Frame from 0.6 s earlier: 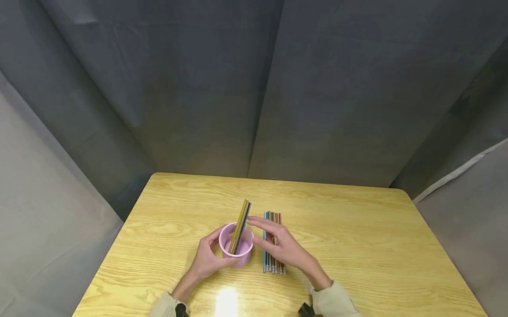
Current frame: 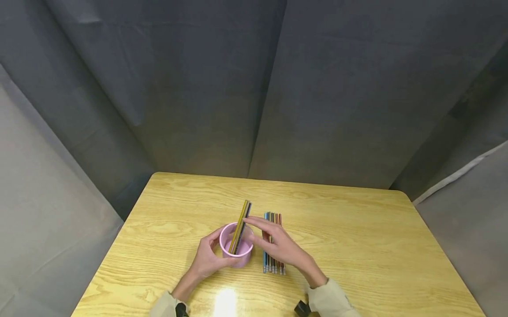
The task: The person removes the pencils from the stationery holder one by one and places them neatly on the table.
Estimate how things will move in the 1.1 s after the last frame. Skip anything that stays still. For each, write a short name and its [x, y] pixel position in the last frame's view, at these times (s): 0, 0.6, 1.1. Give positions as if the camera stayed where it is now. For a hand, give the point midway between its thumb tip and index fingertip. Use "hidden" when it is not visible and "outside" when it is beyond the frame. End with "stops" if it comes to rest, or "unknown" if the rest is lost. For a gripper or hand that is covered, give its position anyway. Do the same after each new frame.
right hand: [255, 227] [255, 222] [259, 215]

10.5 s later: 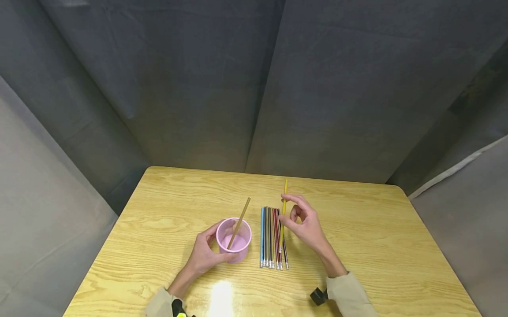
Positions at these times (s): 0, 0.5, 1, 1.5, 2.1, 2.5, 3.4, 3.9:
yellow striped pencil: [283, 216] [290, 224] [292, 230] [288, 236] [290, 251] stops
right hand: [287, 206] [292, 214] [293, 220] [289, 224] [289, 226] [287, 223] [261, 225] [252, 228]

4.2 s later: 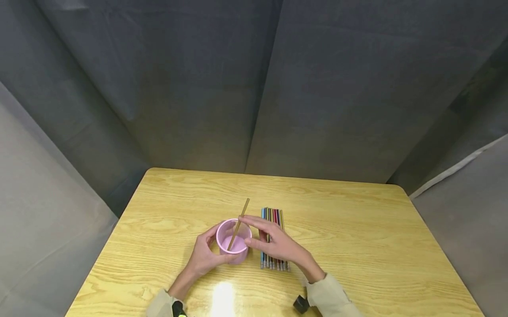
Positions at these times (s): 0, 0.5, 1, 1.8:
yellow striped pencil: [239, 224] [241, 222] [251, 215] [276, 207]
right hand: [252, 228] [252, 226] [261, 214] [282, 201]

